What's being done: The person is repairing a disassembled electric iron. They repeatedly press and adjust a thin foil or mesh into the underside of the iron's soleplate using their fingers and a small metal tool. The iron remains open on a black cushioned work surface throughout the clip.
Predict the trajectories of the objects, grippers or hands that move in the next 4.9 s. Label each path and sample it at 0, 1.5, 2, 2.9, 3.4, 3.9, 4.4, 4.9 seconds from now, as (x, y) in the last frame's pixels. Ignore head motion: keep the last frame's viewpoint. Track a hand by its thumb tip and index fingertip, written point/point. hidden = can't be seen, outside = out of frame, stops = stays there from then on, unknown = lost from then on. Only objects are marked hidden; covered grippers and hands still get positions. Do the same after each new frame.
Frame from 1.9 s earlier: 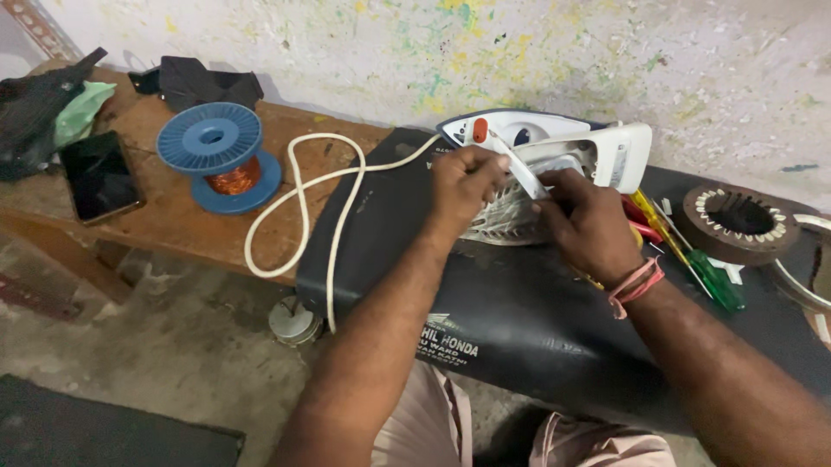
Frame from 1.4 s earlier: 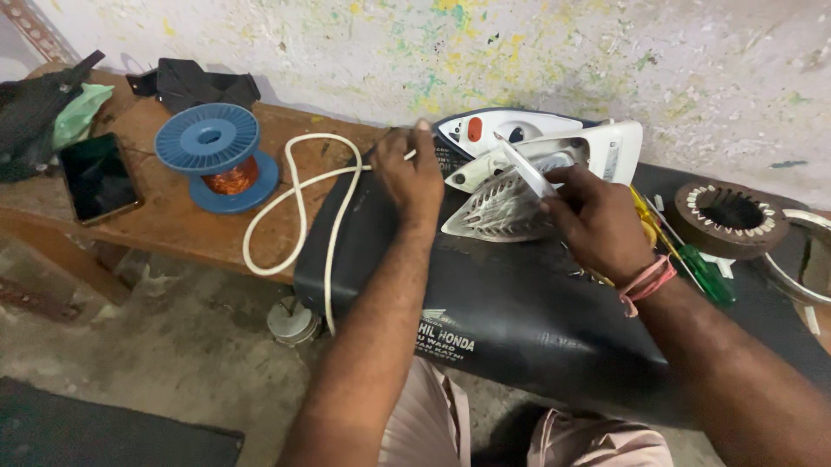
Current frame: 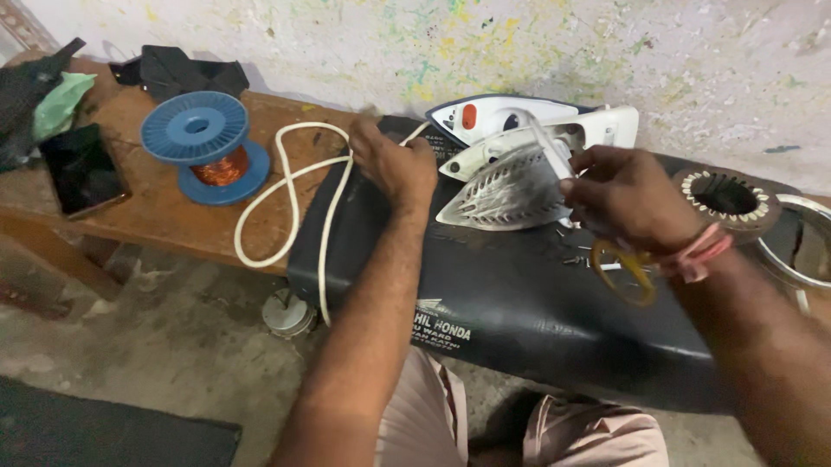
yellow-handled scissors: (584, 208) (625, 198) (619, 216) (602, 222) (580, 228) (572, 234) (581, 228) (599, 226)
metal iron soleplate: (512, 195) (528, 189) (534, 184) (531, 183) (521, 185) stops
left hand: (407, 135)/(382, 114) (491, 179)/(494, 167) (498, 162)/(492, 175) (495, 151)/(498, 163) (471, 139)/(492, 175) (463, 135)/(490, 175) (468, 137)/(490, 176) (468, 141)/(492, 177)
right hand: (563, 187)/(563, 181) (553, 199)/(546, 165) (538, 208)/(537, 189) (527, 219)/(521, 201) (515, 237)/(496, 216) (506, 234)/(496, 219) (511, 226)/(504, 208) (528, 210)/(522, 192)

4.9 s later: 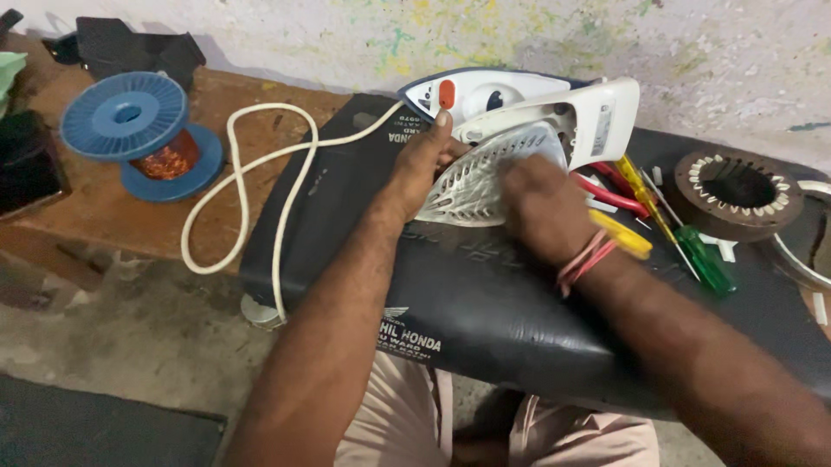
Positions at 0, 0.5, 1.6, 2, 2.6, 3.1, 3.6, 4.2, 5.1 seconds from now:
yellow-handled scissors: (588, 217) (609, 219) (581, 224) (671, 152) (691, 148) (726, 198) (717, 223) (706, 252) (706, 252)
metal iron soleplate: (493, 179) (496, 181) (504, 170) (507, 177) (507, 178) (513, 171) (513, 177) (516, 173) (513, 167)
left hand: (439, 117)/(472, 157) (443, 120)/(471, 158) (443, 115)/(473, 150) (490, 166)/(469, 160) (501, 199)/(472, 143) (506, 214)/(481, 134) (496, 165)/(470, 152) (513, 148)/(481, 142) (532, 252)/(550, 182)
right hand: (508, 198)/(502, 177) (520, 188)/(515, 169) (501, 227)/(494, 214) (678, 113)/(681, 115) (696, 123)/(707, 101) (662, 155)/(689, 135) (669, 152)/(695, 127) (547, 172)/(562, 138) (563, 174)/(563, 141)

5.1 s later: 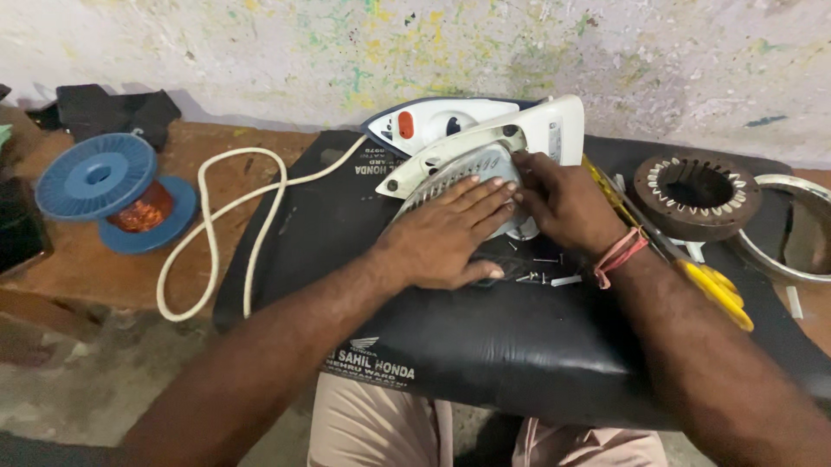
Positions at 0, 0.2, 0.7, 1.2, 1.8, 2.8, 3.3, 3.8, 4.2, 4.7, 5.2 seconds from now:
yellow-handled scissors: (675, 256) (675, 256) (675, 256) (675, 256) (687, 267) (437, 47) (410, 152) (359, 210) (321, 168) (329, 177) (325, 179)
left hand: (496, 273)/(507, 202) (505, 242)/(501, 165) (451, 259)/(445, 202) (642, 214)/(652, 205) (693, 234)/(688, 224) (471, 55)/(466, 54) (433, 177)/(413, 199) (411, 233)/(425, 212) (378, 182)/(388, 174) (386, 203)/(381, 199) (380, 194)/(375, 194)
right hand: (518, 193)/(515, 162) (520, 196)/(515, 163) (519, 194)/(515, 165) (489, 229)/(486, 213) (475, 231)/(492, 220) (501, 217)/(500, 167) (494, 209)/(491, 212) (478, 225)/(478, 197) (492, 198)/(515, 160) (495, 201)/(514, 160) (496, 202)/(518, 172)

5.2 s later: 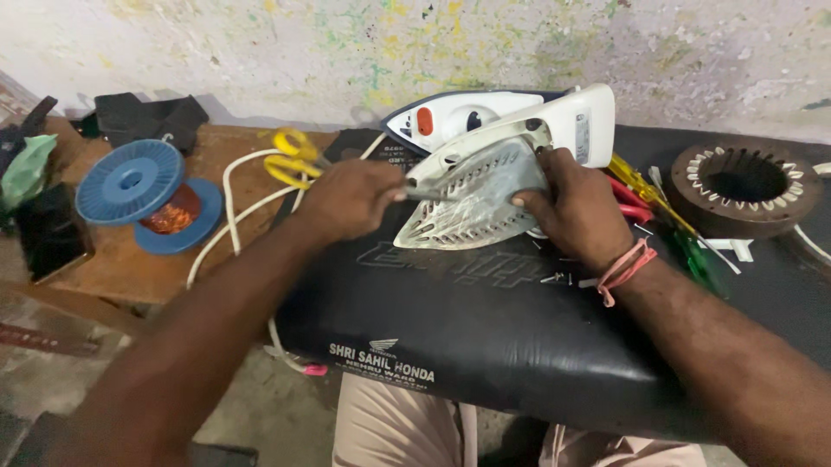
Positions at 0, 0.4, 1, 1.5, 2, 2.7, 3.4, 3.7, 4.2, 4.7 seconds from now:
yellow-handled scissors: (344, 179) (350, 171) (345, 180) (340, 184) (336, 192) (336, 186) (334, 190) (341, 211) (339, 200) (340, 187)
left hand: (398, 193)/(393, 193) (407, 179)/(401, 177) (400, 189)/(391, 191) (394, 191)/(387, 190) (391, 206)/(381, 203) (396, 195)/(387, 194) (393, 205)/(387, 205) (390, 231)/(381, 226) (390, 224)/(385, 222) (391, 205)/(382, 202)

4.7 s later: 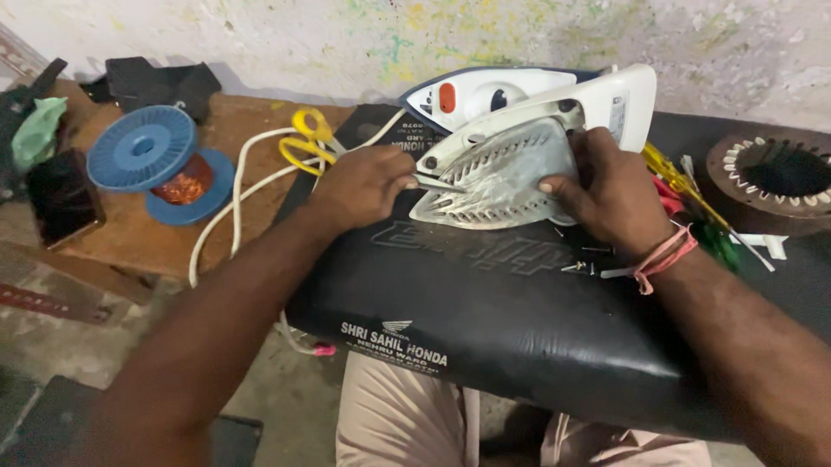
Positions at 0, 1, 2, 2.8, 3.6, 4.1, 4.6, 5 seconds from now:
yellow-handled scissors: (361, 162) (366, 180) (368, 188) (370, 169) (365, 160) (365, 160) (358, 166) (363, 161)
left hand: (412, 184)/(402, 180) (414, 216)/(405, 208) (422, 208)/(413, 200) (426, 186)/(415, 179) (423, 179)/(414, 174) (423, 181)/(411, 173) (417, 186)/(405, 182) (421, 179)/(408, 175)

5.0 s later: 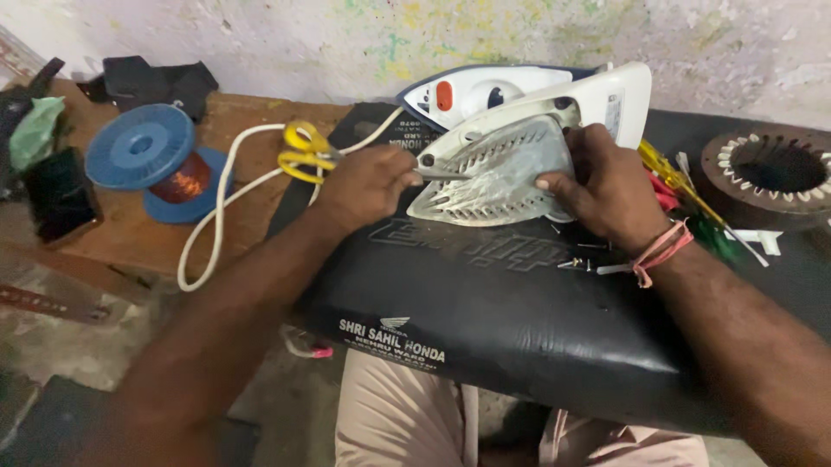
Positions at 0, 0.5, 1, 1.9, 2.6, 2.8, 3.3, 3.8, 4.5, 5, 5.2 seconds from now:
yellow-handled scissors: (361, 162) (368, 173) (289, 140) (289, 156) stops
metal iron soleplate: (496, 175) (502, 176) (496, 172) (496, 172) (496, 172) (496, 172) (495, 180) (487, 180) (484, 191) stops
small piece of sandpaper: hidden (469, 219) (466, 238) (484, 180) (511, 182) (544, 167) (566, 155) (541, 150) (552, 116) hidden hidden
left hand: (418, 180)/(405, 176) (420, 189)/(407, 184) (348, 112)/(339, 110) (405, 143)/(392, 117) (503, 201)/(502, 183) (507, 202)/(503, 190) (460, 170)/(450, 168) (456, 203)/(463, 156) (456, 213)/(463, 163) stops
right hand: (541, 183)/(569, 148) (541, 179)/(570, 143) (492, 246)/(503, 213) (529, 196)/(523, 186) (532, 193)/(530, 172) (533, 191)/(542, 190) (554, 174)/(558, 164) (529, 179)/(524, 156) (511, 178)/(511, 132) (486, 217)/(473, 189) (502, 200)/(498, 163)

